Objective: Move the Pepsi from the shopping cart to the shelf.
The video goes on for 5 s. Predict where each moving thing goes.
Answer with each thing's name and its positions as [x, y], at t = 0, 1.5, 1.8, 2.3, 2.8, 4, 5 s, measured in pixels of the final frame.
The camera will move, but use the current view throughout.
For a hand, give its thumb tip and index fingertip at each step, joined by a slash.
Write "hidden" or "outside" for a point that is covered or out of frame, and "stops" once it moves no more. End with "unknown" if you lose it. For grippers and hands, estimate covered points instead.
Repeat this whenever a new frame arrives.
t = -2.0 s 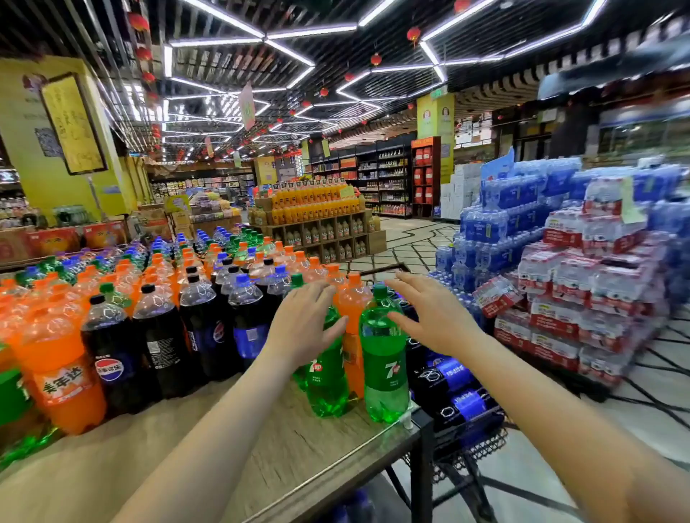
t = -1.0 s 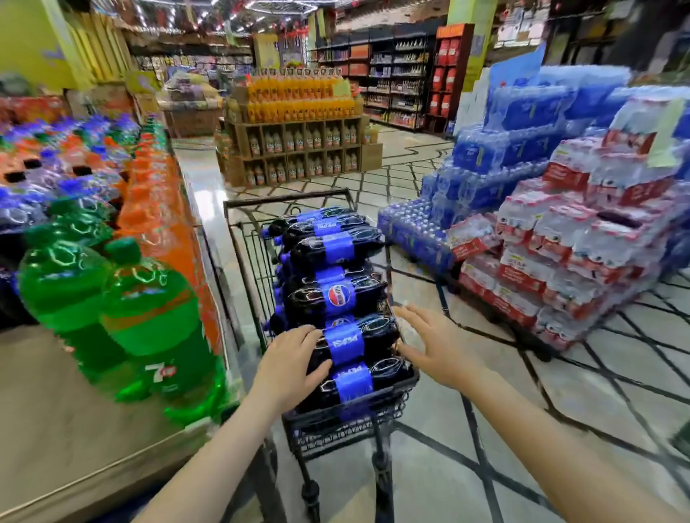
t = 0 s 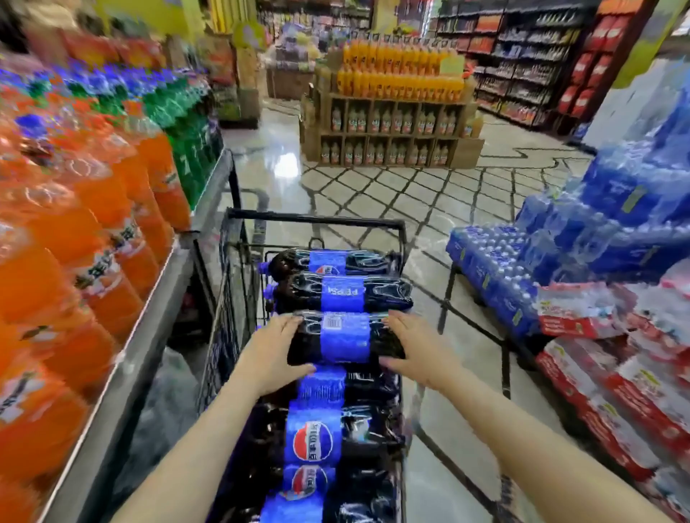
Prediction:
large Pepsi bottle with blue cap: [345, 338] [348, 373] [342, 481] outside outside outside outside
left hand: [313, 370]/[297, 319] [298, 415]/[291, 333] outside/[278, 410] outside unknown
right hand: [379, 358]/[382, 313] [376, 423]/[375, 352] outside/[388, 455] outside unknown

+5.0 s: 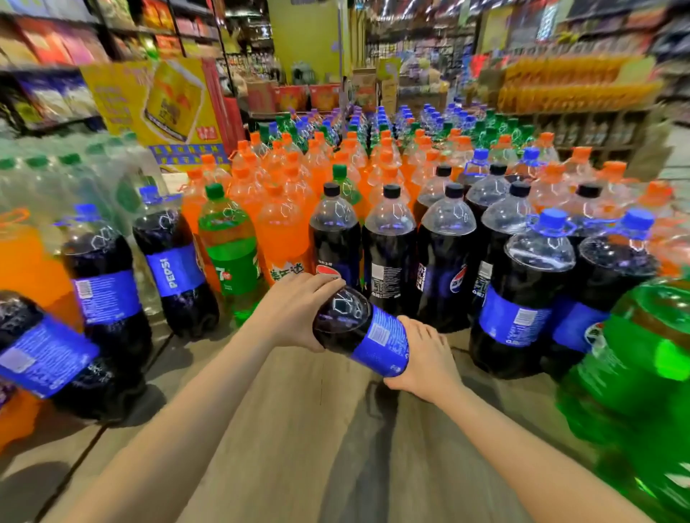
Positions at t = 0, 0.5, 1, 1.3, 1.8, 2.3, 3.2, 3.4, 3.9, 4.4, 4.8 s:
large Pepsi bottle with blue cap: [373, 336] [400, 312] [458, 323] [463, 319] [459, 303] [455, 296] [461, 306] stops
left hand: [331, 349]/[341, 283] [377, 313]/[333, 235] [484, 323]/[440, 249] [491, 326]/[434, 247] [483, 330]/[428, 259] [476, 329]/[423, 258] [480, 517]/[426, 451] outside outside outside outside
right hand: [383, 379]/[399, 317] [386, 348]/[417, 292] [509, 314]/[532, 266] [511, 284]/[537, 228] [513, 290]/[537, 232] [511, 290]/[538, 234] [558, 518]/[538, 440] outside outside outside outside

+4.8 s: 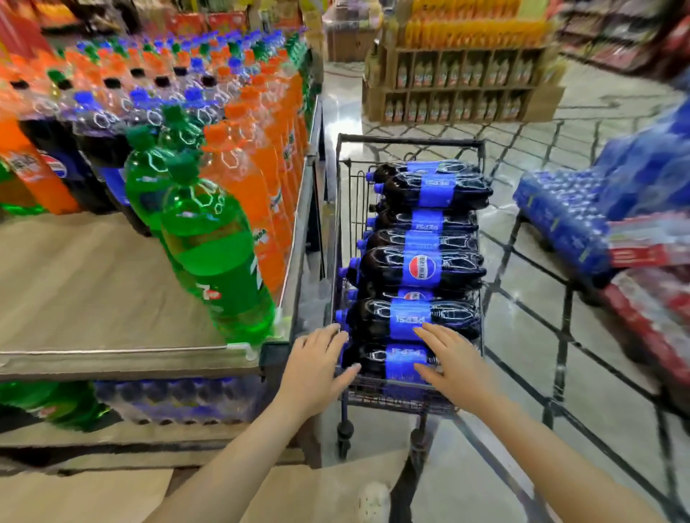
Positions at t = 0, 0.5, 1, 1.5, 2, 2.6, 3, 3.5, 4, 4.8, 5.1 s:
large Pepsi bottle with blue cap: [420, 267] [420, 267] [416, 273] [422, 268] [434, 271] [424, 376] [373, 492] outside outside [30, 268] [24, 245]
left hand: [356, 366]/[343, 340] [391, 292]/[380, 262] [387, 290]/[380, 247] [395, 286]/[385, 244] [395, 290]/[393, 235] [375, 404]/[370, 328] outside/[305, 445] outside/[82, 496] outside outside outside
right hand: [415, 367]/[418, 339] [445, 288]/[447, 267] [436, 288]/[424, 249] [444, 287]/[425, 250] [452, 301]/[446, 254] [443, 416]/[434, 346] outside/[379, 440] outside/[178, 482] [16, 479]/[1, 379] [60, 296]/[58, 240] [43, 273]/[55, 222]

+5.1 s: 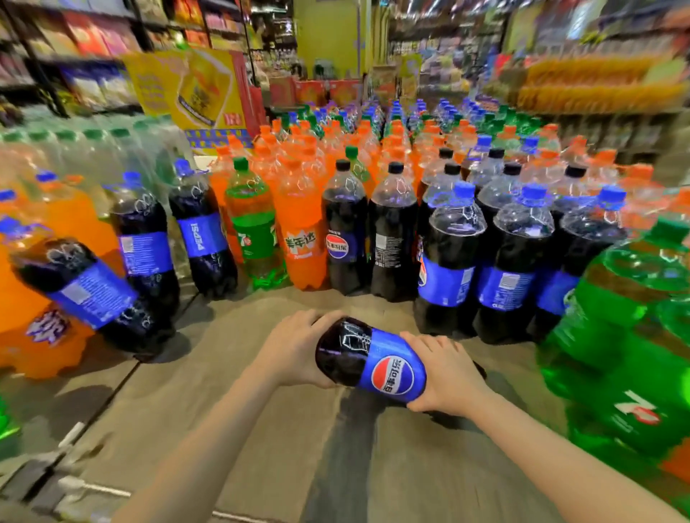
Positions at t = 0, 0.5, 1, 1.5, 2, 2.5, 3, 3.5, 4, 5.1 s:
large Pepsi bottle with blue cap: [388, 364] [339, 302] [342, 270] [369, 270] [383, 259] [387, 261] [387, 260] [388, 265] stops
left hand: [341, 384]/[343, 315] [295, 307]/[312, 256] [314, 267]/[340, 220] [371, 251]/[342, 208] [405, 247]/[384, 191] [399, 301]/[358, 240] [396, 298]/[359, 244] [409, 348]/[392, 322] [458, 468]/[413, 423] outside
right hand: [403, 403]/[400, 331] [342, 332]/[357, 280] [331, 296]/[360, 245] [363, 291]/[393, 249] [433, 256]/[458, 198] [436, 267]/[461, 210] [435, 278]/[462, 229] [454, 355]/[465, 324] [525, 475]/[504, 426] outside

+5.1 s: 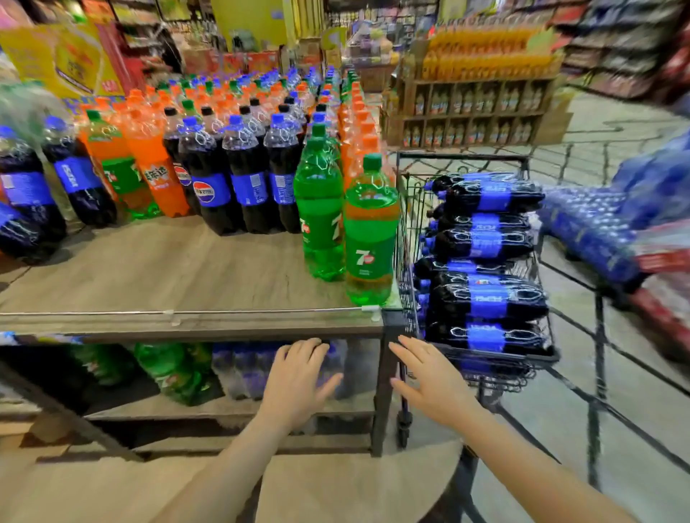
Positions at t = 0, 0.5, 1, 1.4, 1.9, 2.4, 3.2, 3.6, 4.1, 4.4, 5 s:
large Pepsi bottle with blue cap: [493, 196] [493, 196] [493, 196] [493, 196] [493, 193] [485, 201] [515, 233] [522, 274] [510, 350] [464, 383] [296, 384]
left hand: [337, 375]/[324, 356] [491, 354]/[467, 336] [506, 286]/[487, 275] [492, 227]/[476, 222] [477, 211]/[465, 186] [473, 210]/[458, 185] [490, 240]/[480, 208] [497, 286]/[483, 244] [496, 377]/[462, 322] [450, 422]/[411, 359] [258, 432]/[232, 361]
right hand: [390, 375]/[389, 339] [556, 362]/[544, 342] [567, 298]/[565, 275] [546, 244]/[547, 228] [519, 201]/[519, 179] [508, 211]/[498, 182] [540, 258]/[534, 224] [557, 302]/[540, 262] [565, 389]/[525, 336] [515, 418]/[477, 361] [334, 418]/[314, 350]

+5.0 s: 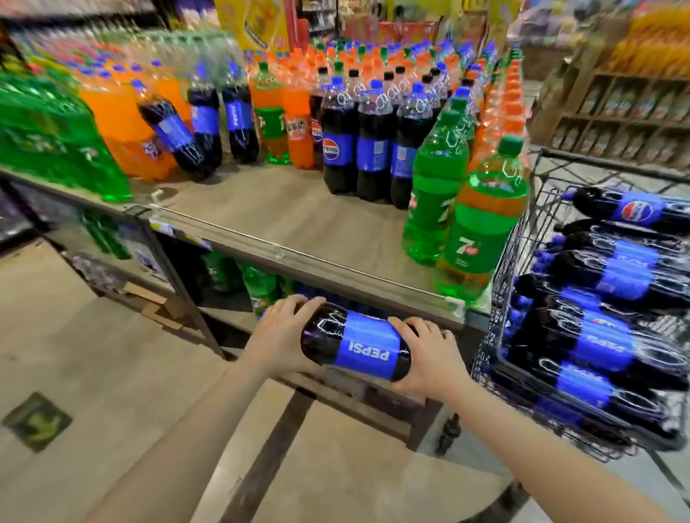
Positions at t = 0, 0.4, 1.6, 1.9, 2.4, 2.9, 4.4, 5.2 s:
large Pepsi bottle with blue cap: [365, 343] [324, 255] [273, 176] [269, 163] [279, 133] [283, 131] [302, 128] [306, 126]
left hand: [323, 368]/[318, 301] [286, 276]/[281, 221] [246, 179]/[259, 153] [245, 164]/[259, 139] [264, 133]/[279, 105] [282, 123]/[268, 89] [308, 155]/[287, 107] [306, 164]/[304, 134]
right hand: [391, 387]/[391, 319] [350, 292]/[348, 238] [277, 196]/[293, 168] [271, 183]/[288, 158] [274, 153]/[298, 127] [279, 154]/[303, 132] [327, 135]/[338, 99] [320, 166]/[335, 143]

